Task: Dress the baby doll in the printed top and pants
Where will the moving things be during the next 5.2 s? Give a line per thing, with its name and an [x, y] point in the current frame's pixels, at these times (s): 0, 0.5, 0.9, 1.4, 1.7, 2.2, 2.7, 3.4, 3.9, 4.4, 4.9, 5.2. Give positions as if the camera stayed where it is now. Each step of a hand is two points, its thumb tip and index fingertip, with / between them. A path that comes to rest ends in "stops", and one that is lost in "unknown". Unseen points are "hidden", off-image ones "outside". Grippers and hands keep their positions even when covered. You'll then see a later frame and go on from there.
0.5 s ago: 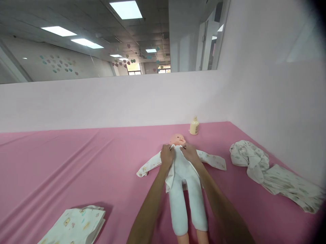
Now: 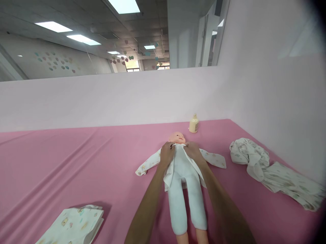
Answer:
left hand: [173, 146]/[177, 146] [176, 145]/[176, 152] [176, 146]/[176, 151] [174, 145]/[177, 148] [175, 145]/[178, 147] [175, 146]/[178, 149] [175, 146]/[178, 149] [174, 148]/[178, 149] [175, 148]/[177, 151] [172, 148]/[173, 152] [174, 147]/[175, 151] [174, 147]/[175, 149]

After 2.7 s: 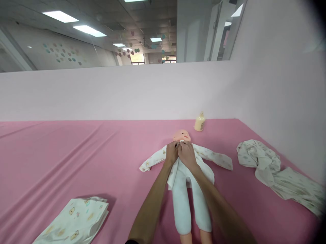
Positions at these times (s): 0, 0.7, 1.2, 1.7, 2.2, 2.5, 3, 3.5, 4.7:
left hand: [180, 144]/[183, 147] [179, 146]/[183, 147] [180, 146]/[183, 149] [177, 146]/[178, 150] [179, 144]/[180, 149] [179, 145]/[180, 147] [179, 142]/[180, 141] [182, 144]/[184, 145] [180, 143]/[180, 145]
right hand: [182, 145]/[178, 146] [181, 146]/[176, 146] [185, 145]/[181, 147] [184, 146]/[185, 150] [188, 146]/[189, 149] [189, 143]/[193, 147] [189, 142]/[192, 146] [185, 140]/[184, 145] [180, 141]/[176, 147]

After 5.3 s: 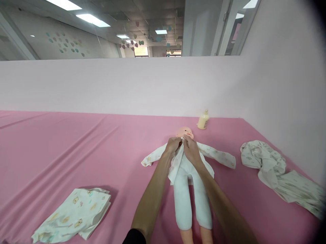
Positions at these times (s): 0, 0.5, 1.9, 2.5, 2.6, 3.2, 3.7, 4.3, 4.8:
left hand: [183, 140]/[180, 143] [184, 141]/[182, 143] [185, 151]/[181, 151] [178, 142]/[179, 144] [178, 142]/[178, 146] [178, 141]/[177, 145] [183, 142]/[180, 148] [184, 143]/[180, 148] [188, 144]/[188, 151]
right hand: [185, 139]/[182, 136] [185, 142]/[181, 142] [194, 153]/[192, 150] [192, 147]/[192, 151] [192, 146]/[192, 151] stops

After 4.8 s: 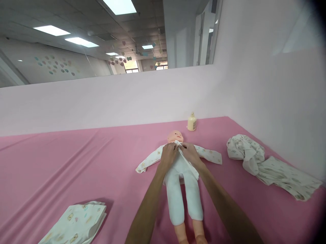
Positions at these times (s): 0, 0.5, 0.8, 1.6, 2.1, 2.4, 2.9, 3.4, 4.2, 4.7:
left hand: [176, 145]/[176, 152] [176, 146]/[177, 152] [176, 145]/[175, 152] [175, 145]/[173, 151] [172, 145]/[172, 150] [173, 144]/[171, 149] [171, 157]/[163, 157] [169, 149]/[167, 152] [177, 149]/[178, 151] [175, 147]/[176, 151]
right hand: [180, 145]/[182, 151] [180, 146]/[180, 151] [179, 144]/[177, 149] [176, 146]/[173, 146] [176, 147]/[172, 147] [176, 147]/[173, 148] [179, 161]/[176, 152] [188, 154]/[193, 155] [182, 149]/[183, 154] [182, 147]/[182, 155]

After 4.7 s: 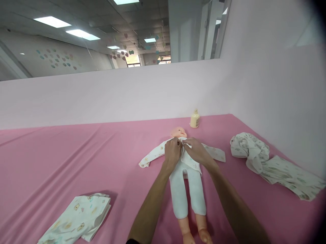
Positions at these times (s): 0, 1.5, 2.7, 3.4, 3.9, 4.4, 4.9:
left hand: [178, 143]/[179, 147] [180, 140]/[179, 144] [179, 143]/[178, 146] [181, 146]/[178, 149] [180, 145]/[180, 140] [180, 144]/[178, 141] [181, 143]/[177, 141]
right hand: [185, 144]/[186, 151] [183, 148]/[175, 142] [185, 144]/[180, 141] [184, 145]/[183, 146] stops

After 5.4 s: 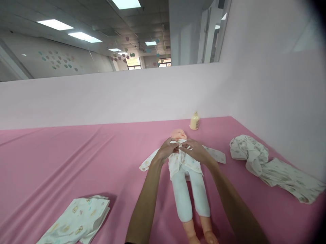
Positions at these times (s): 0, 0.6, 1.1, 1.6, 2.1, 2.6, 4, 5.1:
printed baby top: [182, 156] [191, 162] [191, 168] [186, 167] [179, 172] stops
printed baby pants: [79, 220] [79, 220] [79, 220] [79, 220] [75, 219] [120, 204] [168, 212] [130, 221]
left hand: [180, 143]/[179, 141] [175, 177]/[172, 175] [164, 180]/[166, 180] [159, 185]/[161, 184] [93, 227]/[94, 214] [99, 219]/[99, 194] [154, 192]/[155, 195] [104, 158]/[100, 158]
right hand: [182, 147]/[180, 146] [203, 179]/[198, 161] [210, 174]/[203, 167] [205, 178]/[201, 173] [206, 179]/[202, 176] [180, 230]/[178, 208] unknown

